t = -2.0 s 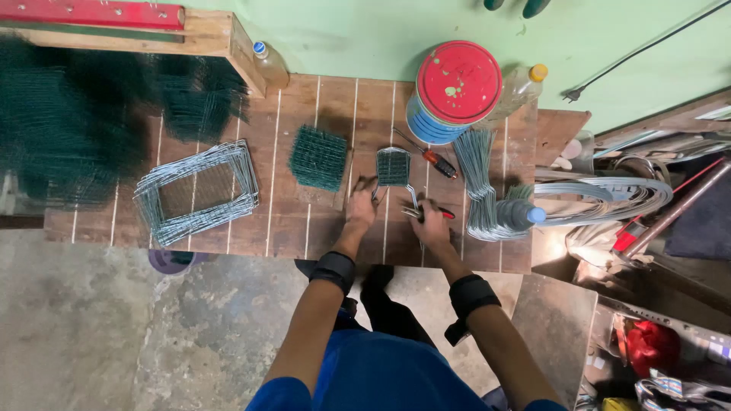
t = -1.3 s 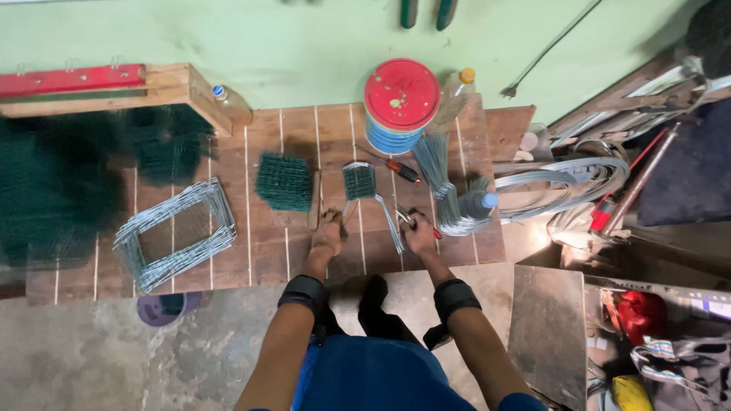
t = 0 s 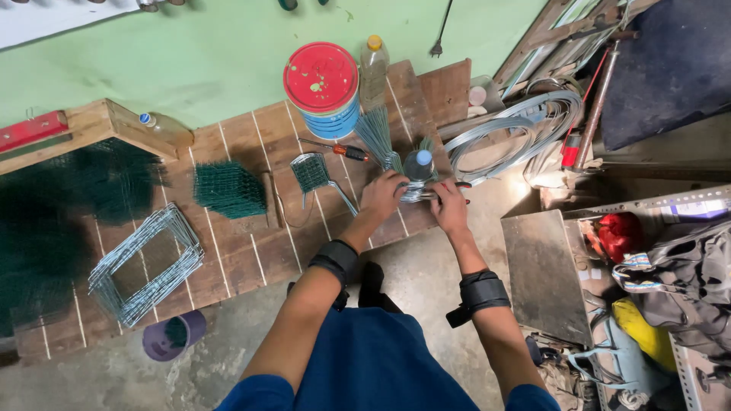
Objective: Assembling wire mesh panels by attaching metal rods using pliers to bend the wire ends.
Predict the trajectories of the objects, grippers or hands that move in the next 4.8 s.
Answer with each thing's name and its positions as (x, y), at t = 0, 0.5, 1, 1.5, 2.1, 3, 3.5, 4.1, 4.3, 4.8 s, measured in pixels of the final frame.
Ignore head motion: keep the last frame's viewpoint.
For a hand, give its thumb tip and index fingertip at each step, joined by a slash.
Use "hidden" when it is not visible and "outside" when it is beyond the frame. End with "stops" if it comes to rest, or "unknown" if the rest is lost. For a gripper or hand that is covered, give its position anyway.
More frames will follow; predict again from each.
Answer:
red and black handled pliers: (447, 188) (445, 200) (445, 217) (420, 234) (289, 254) (240, 203) (234, 196) (250, 180) (240, 183) (251, 183)
bent metal wire rod: hidden (420, 204) (422, 216) (388, 231) (214, 247) (80, 255) (94, 251) (98, 249) (99, 251) (108, 252)
left hand: (404, 189)/(407, 181) (411, 198)/(401, 204) (418, 209)/(414, 207) (377, 220)/(382, 200) (212, 259)/(221, 221) (63, 249)/(57, 222) (79, 243)/(76, 219) (84, 240)/(85, 216) (86, 244)/(85, 217) (93, 245)/(96, 219)
right hand: (436, 198)/(431, 187) (441, 209)/(437, 197) (433, 214)/(444, 211) (407, 233)/(416, 229) (287, 251)/(274, 244) (227, 235)/(231, 181) (222, 223)/(221, 175) (236, 196)/(236, 163) (225, 196)/(220, 162) (234, 192)/(237, 167)

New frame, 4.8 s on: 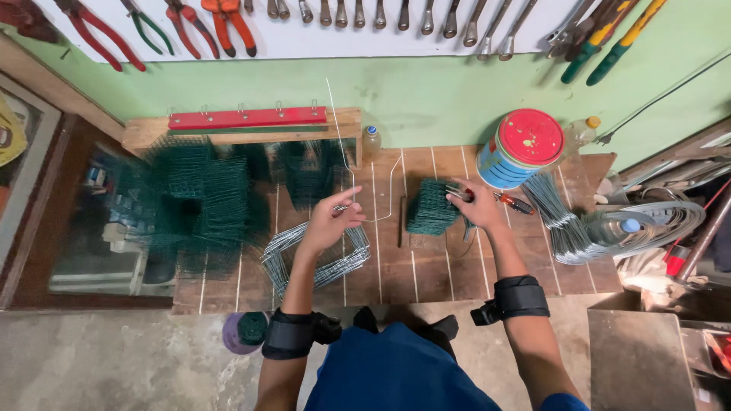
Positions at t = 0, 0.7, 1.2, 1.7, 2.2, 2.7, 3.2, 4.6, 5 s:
red and black handled pliers: (466, 195) (471, 192) (479, 189) (482, 187) (480, 184) (480, 200) (477, 211) (477, 204) (476, 203)
right hand: (448, 198)/(453, 178) (454, 217)/(456, 176) (459, 216)/(457, 173) (463, 207)/(461, 173) (479, 187)/(467, 177) (466, 196)/(464, 195) (462, 197)/(472, 187) (470, 185)/(467, 178) (469, 188)/(472, 186)

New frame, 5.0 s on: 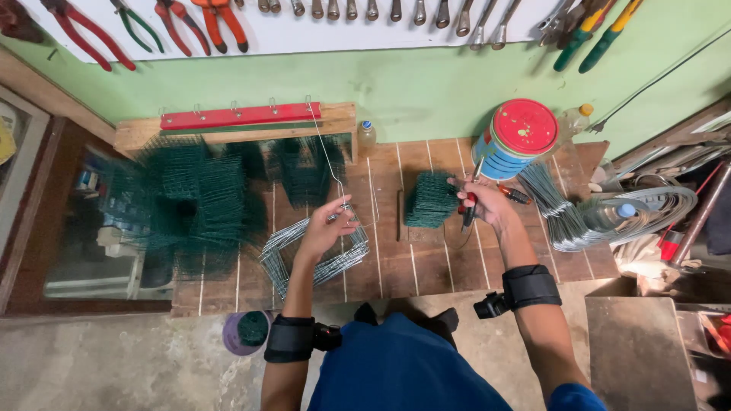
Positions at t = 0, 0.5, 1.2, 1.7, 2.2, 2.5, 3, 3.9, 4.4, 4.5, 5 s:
red and black handled pliers: (471, 200) (488, 173) (462, 179) (466, 199) (472, 202) (471, 201) (475, 202) (459, 200) (469, 200) (467, 200) (474, 200)
bent metal wire rod: (348, 217) (350, 210) (398, 205) (409, 208) (416, 217) (414, 215) (417, 216) (409, 207) (409, 215) (408, 215) (414, 209)
small green wire mesh square: (436, 190) (446, 166) (428, 169) (424, 182) (426, 190) (424, 188) (427, 186) (409, 175) (409, 171) (409, 170) (416, 169)
left hand: (349, 212)/(350, 195) (349, 202)/(350, 183) (386, 184)/(383, 156) (397, 187)/(396, 158) (400, 192)/(403, 167) (398, 192)/(399, 166) (400, 194)/(401, 168) (405, 193)/(389, 159) (399, 186)/(396, 163) (401, 183)/(396, 163) (417, 192)/(409, 161)
right hand: (464, 184)/(466, 182) (468, 176)/(483, 161) (448, 169)/(454, 167) (449, 185)/(445, 186) (445, 194)/(452, 176) (442, 193)/(457, 168) (446, 194)/(454, 181) (431, 191)/(439, 190) (449, 182)/(448, 182) (447, 183)/(446, 181) (454, 186)/(451, 187)

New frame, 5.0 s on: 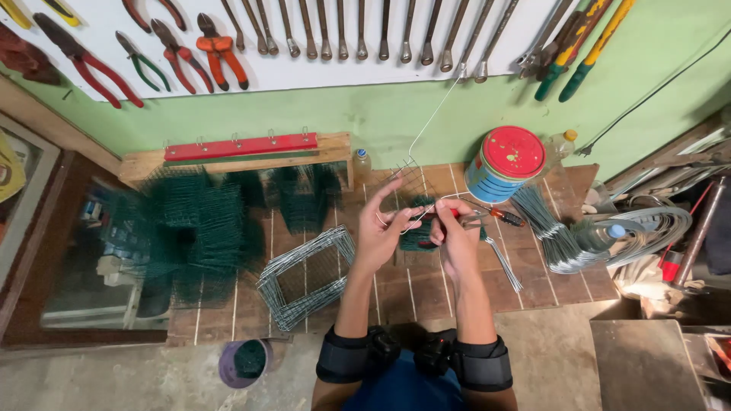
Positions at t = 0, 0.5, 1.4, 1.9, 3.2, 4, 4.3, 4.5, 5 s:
red and black handled pliers: (461, 216) (462, 214) (454, 213) (444, 212) (452, 209) (504, 225) (502, 234) (506, 223) (515, 227)
bent metal wire rod: (405, 226) (405, 230) (394, 228) (386, 223) (396, 220) (434, 231) (439, 232) (441, 234) (448, 239)
small green wire mesh square: (405, 188) (408, 194) (397, 191) (386, 196) (394, 193) (435, 204) (438, 205) (439, 207) (444, 214)
left hand: (407, 210)/(399, 181) (423, 226)/(401, 176) (409, 224)/(400, 185) (397, 223)/(388, 186) (405, 215)/(388, 173) (439, 230)/(426, 177) (441, 232)/(426, 179) (441, 234)/(427, 179) (453, 240)/(439, 185)
right hand: (442, 204)/(440, 205) (442, 201)/(442, 207) (436, 196)/(435, 197) (419, 205)/(422, 194) (431, 205)/(429, 194) (478, 221)/(468, 212) (484, 224)/(471, 215) (485, 227)/(474, 219) (486, 231)/(483, 223)

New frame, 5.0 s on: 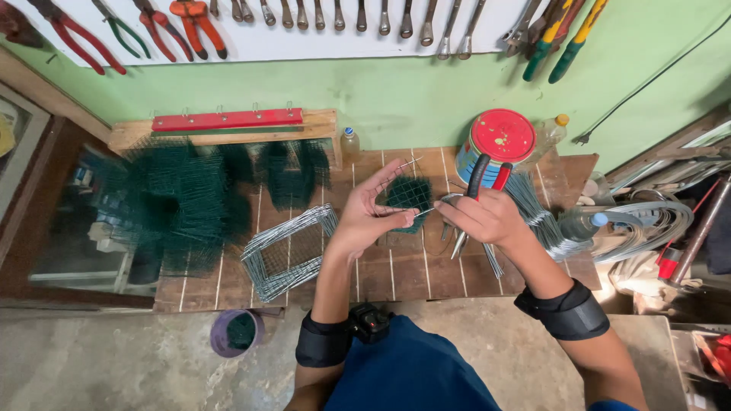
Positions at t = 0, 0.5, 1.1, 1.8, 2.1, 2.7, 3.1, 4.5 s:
red and black handled pliers: (473, 207) (481, 205) (463, 203) (444, 226) (444, 219) (444, 212) stops
bent metal wire rod: (405, 217) (408, 209) (410, 208) (407, 201) (407, 202) (407, 207) (408, 209) (407, 203)
left hand: (410, 217)/(400, 161) (410, 208)/(393, 149) (411, 208)/(393, 157) (406, 202)/(385, 155) (406, 202)/(385, 156) (407, 208)/(389, 165) (407, 208)/(390, 163) (411, 203)/(403, 181)
right hand: (446, 211)/(440, 201) (452, 194)/(472, 173) (440, 196)/(437, 194) (439, 212)/(428, 206) (440, 206)/(433, 213) (437, 201)/(432, 195) (437, 202)/(435, 197) (445, 200)/(441, 203)

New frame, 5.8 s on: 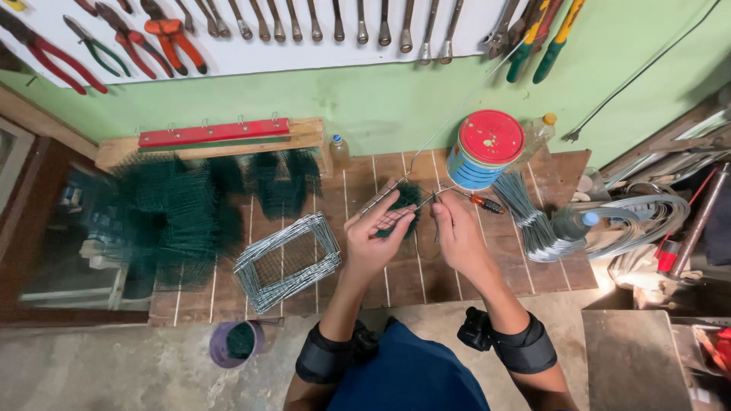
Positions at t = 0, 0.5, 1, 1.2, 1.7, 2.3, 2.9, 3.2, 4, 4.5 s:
red and black handled pliers: (440, 212) (443, 210) (450, 192) (450, 190) (460, 179) (455, 169) (452, 193) (450, 174) (445, 187) (441, 182)
bent metal wire rod: (405, 213) (403, 220) (405, 216) (406, 214) (414, 216) (407, 202) (401, 223) (406, 229) (389, 210) (390, 210)
small green wire mesh square: (397, 201) (388, 202) (391, 200) (391, 200) (397, 197) (393, 178) (409, 184) (424, 187) (399, 176) (395, 176)
left hand: (405, 216)/(396, 191) (400, 220)/(378, 177) (402, 218)/(386, 180) (401, 217)/(387, 185) (407, 218)/(394, 176) (404, 204)/(388, 152) (391, 200)/(372, 172) (388, 201)/(382, 182) (375, 196)/(371, 180) (375, 201)/(368, 179)
right hand: (438, 204)/(438, 212) (431, 207)/(434, 199) (434, 209)/(443, 192) (433, 206)/(441, 192) (442, 211)/(447, 187) (435, 185)/(449, 164) (436, 183)/(433, 188) (437, 178)/(439, 185) (428, 178)/(425, 184) (422, 167)/(418, 174)

